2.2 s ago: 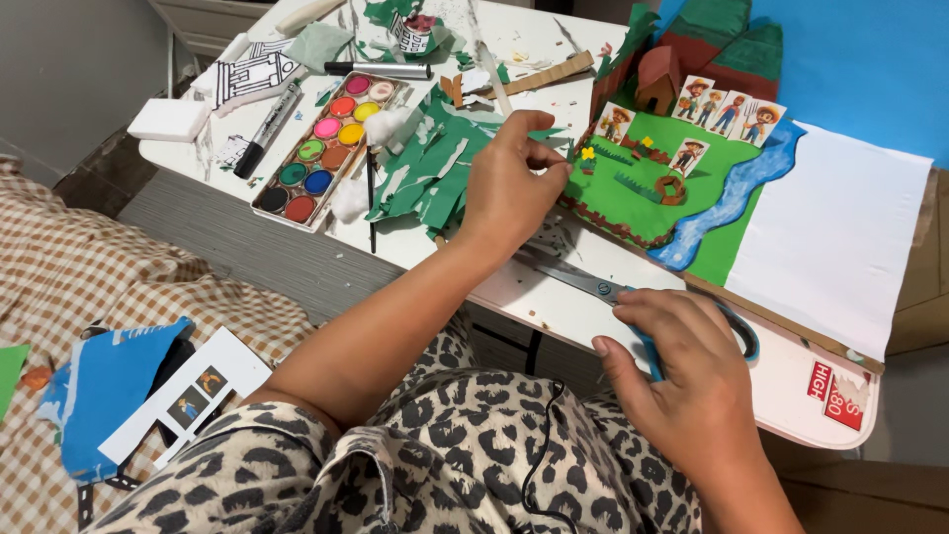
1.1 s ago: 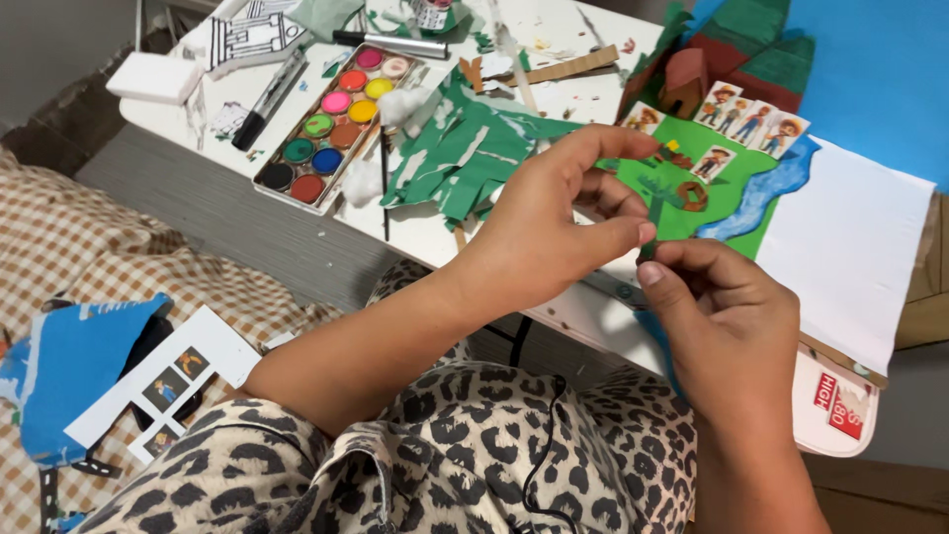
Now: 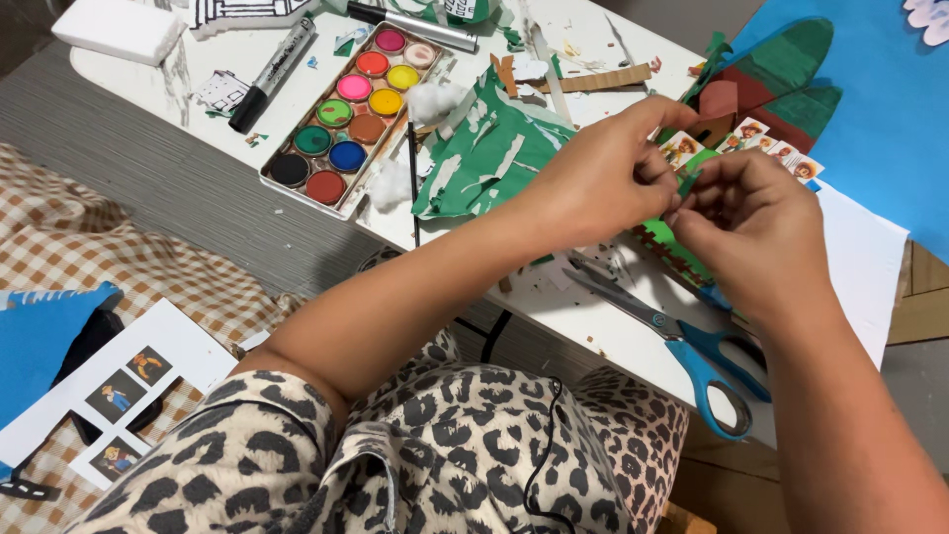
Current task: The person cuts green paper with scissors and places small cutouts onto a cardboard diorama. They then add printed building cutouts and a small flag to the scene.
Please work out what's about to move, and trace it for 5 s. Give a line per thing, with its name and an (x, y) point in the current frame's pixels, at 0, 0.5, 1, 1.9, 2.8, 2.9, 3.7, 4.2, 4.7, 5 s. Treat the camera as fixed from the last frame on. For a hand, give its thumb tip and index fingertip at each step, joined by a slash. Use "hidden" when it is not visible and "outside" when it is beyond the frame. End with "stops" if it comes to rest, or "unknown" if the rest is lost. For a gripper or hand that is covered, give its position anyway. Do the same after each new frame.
small green paper strip: (687, 184) (659, 196) (647, 197) (636, 200) (639, 198) (639, 197) (623, 239) (628, 266) (633, 291) (633, 288)
left hand: (667, 188)/(689, 122) (618, 223)/(624, 148) (618, 218)/(625, 154) (613, 214)/(621, 150) (610, 214)/(620, 151) (611, 213)/(621, 150) (599, 250)/(607, 182) (548, 204)/(548, 142) (618, 281)/(621, 229) (610, 284)/(614, 237)
right hand: (681, 215)/(692, 184) (657, 212)/(663, 197) (648, 213)/(648, 210) (634, 220)/(636, 221) (633, 220)/(637, 221) (634, 220)/(640, 222) (610, 262)/(619, 273) (613, 292)/(615, 276) (625, 300)/(649, 274) (656, 305)/(677, 282)

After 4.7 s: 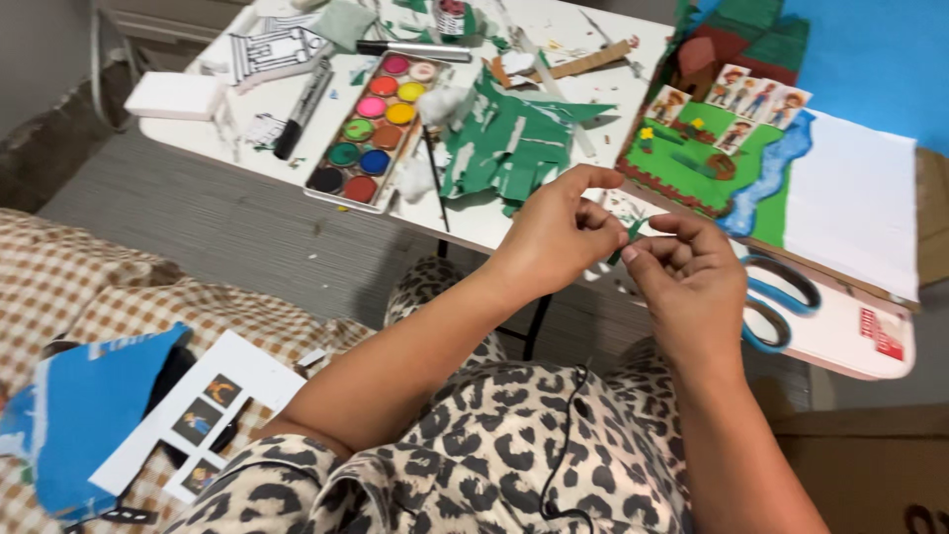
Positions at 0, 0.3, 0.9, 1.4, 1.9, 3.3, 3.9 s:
blue-handled scissors: (759, 288) (759, 288) (708, 276) (862, 369) (785, 307) (760, 314) (760, 314)
small green paper strip: (627, 237) (626, 234) (622, 231) (706, 266) (674, 275) stops
left hand: (618, 233)/(618, 182) (611, 238)/(613, 191) (603, 236)/(608, 187) (680, 256)/(699, 224) (615, 235)/(625, 200) (552, 242)/(559, 215) (525, 224)/(524, 210)
right hand: (630, 252)/(653, 224) (661, 253)/(682, 228) (766, 325)/(759, 289) (920, 452)/(936, 411) (858, 375)/(869, 342) (759, 200)/(730, 144) (727, 205)/(718, 153)

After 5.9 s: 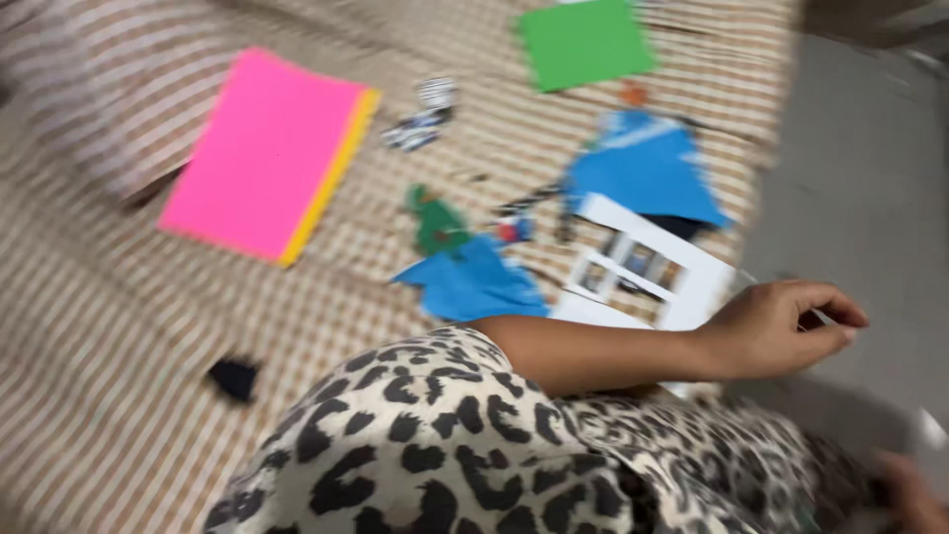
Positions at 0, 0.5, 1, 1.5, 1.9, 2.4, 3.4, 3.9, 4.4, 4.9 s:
stack of pink, yellow and red paper: (270, 156) (270, 156) (270, 150) (544, 152) (669, 146) (458, 225) (444, 229) stops
blue police station cutout: (412, 132) (412, 132) (412, 132) (412, 132) (412, 132) (412, 132) (412, 132) (430, 96) (611, 171) (608, 197)
white hospital building cutout: (436, 93) (436, 93) (436, 93) (436, 93) (436, 93) (436, 93) (436, 93) (436, 93) (436, 93) (441, 69)
left hand: (844, 338)/(847, 326) (383, 217)/(389, 216) (313, 185)/(314, 181) (495, 96)/(501, 80) (544, 88)/(561, 89) (412, 167)/(428, 142) (462, 164)/(469, 165) (428, 108)/(420, 95) (597, 182)/(600, 170) (439, 64)/(414, 81)

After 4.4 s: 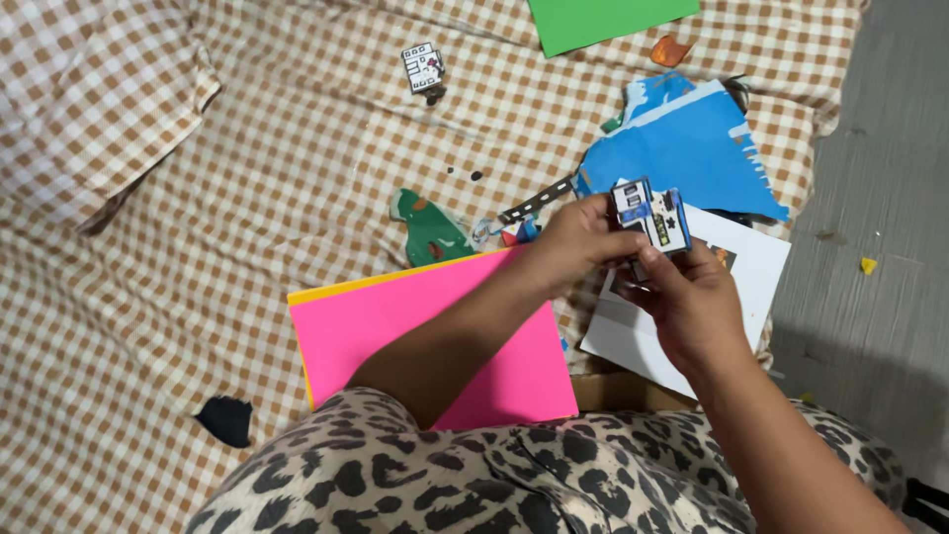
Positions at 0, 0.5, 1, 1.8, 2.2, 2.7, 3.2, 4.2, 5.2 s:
blue police station cutout: (652, 220) (646, 250) (680, 240) (773, 320) (761, 324) (763, 324) (760, 333) outside outside
white hospital building cutout: (423, 67) (432, 61) (612, 191) (741, 337) (731, 337) (730, 338) (726, 340) outside outside
teal-roofed school cutout: hidden hidden hidden hidden (689, 135) (689, 135) (690, 109) outside outside
large torn blue paper: (682, 156) (682, 156) (682, 156) (698, 151) (596, 33) (574, 58) (574, 58) hidden hidden
left hand: (632, 231)/(637, 211) (428, 62)/(400, 82) (598, 214)/(594, 196) (671, 123)/(664, 104) (557, 20)/(560, 19) (656, 120)/(655, 76) (661, 126)/(661, 107) outside outside
right hand: (647, 253)/(643, 241) (649, 275)/(647, 274) (683, 275)/(683, 269) (778, 344)/(768, 339) (767, 345)/(757, 343) (766, 346)/(765, 335) (765, 353)/(767, 338) outside unknown

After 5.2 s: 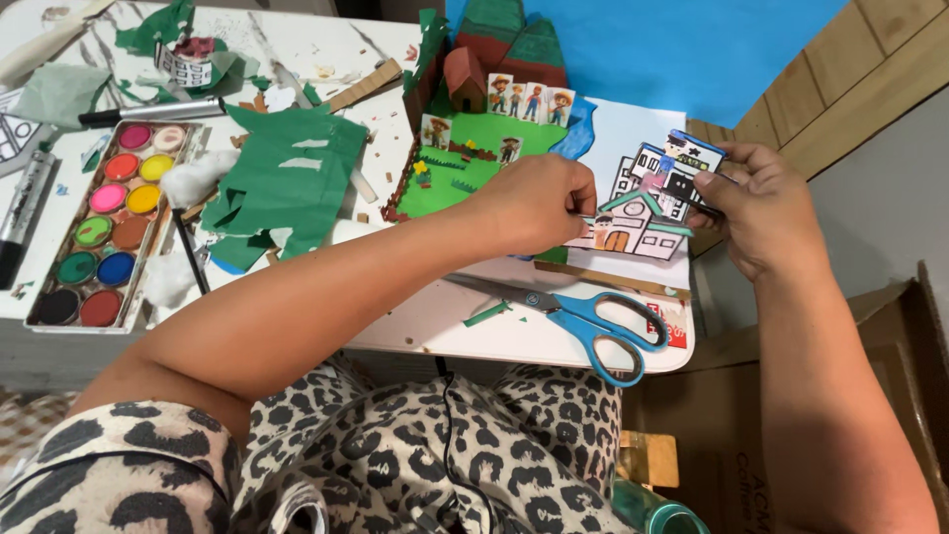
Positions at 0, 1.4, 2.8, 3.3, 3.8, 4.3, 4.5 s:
blue police station cutout: (685, 168) (659, 194) (621, 186) (686, 171) (679, 165) (676, 150) (677, 152)
white hospital building cutout: (644, 181) (601, 218) stops
teal-roofed school cutout: (630, 228) (587, 256) stops
left hand: (578, 232)/(578, 217) (559, 211)/(561, 208) (468, 284)/(478, 268) (473, 301)/(474, 288) (466, 293)/(472, 286) stops
right hand: (703, 175)/(709, 153) (678, 196)/(676, 182) (633, 206)/(654, 166) (686, 181)/(700, 174) (678, 178)/(698, 168) (669, 173)/(688, 164) (668, 174)/(692, 165)

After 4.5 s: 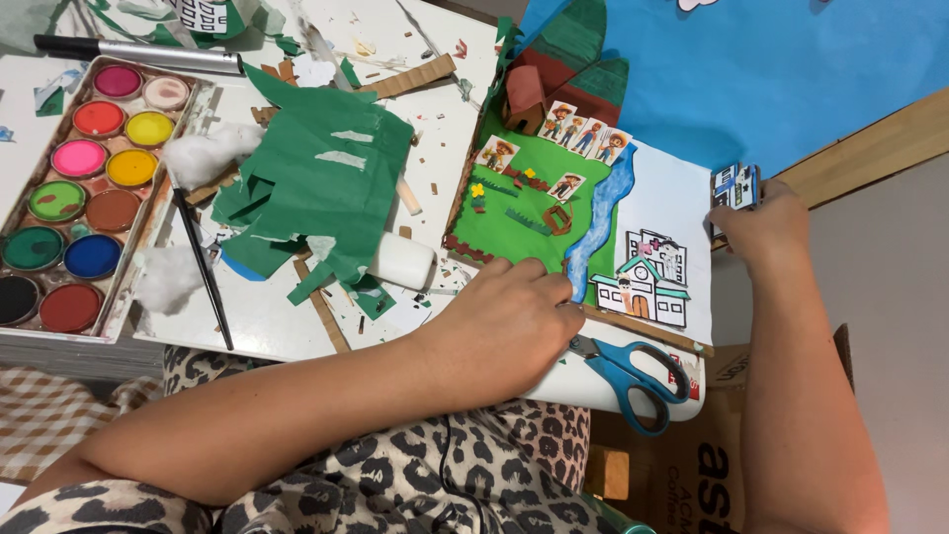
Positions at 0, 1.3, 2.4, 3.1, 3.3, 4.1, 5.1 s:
blue police station cutout: (734, 193) (745, 184) (690, 190) (706, 206) (700, 198) (685, 174) hidden
teal-roofed school cutout: (641, 291) (641, 291) (630, 281) (750, 216) (763, 208) (748, 203) hidden
left hand: (544, 339)/(550, 332) (563, 349)/(559, 332) (564, 348)/(555, 332) (664, 197)/(666, 190) (682, 220)/(703, 206) (672, 229)/(681, 227) (305, 499)/(317, 464)
right hand: (715, 212)/(737, 204) (732, 195)/(748, 188) (647, 304)/(647, 242) (773, 219)/(778, 207) (777, 210)/(794, 204) (757, 203)/(770, 200) (415, 432)/(410, 379)

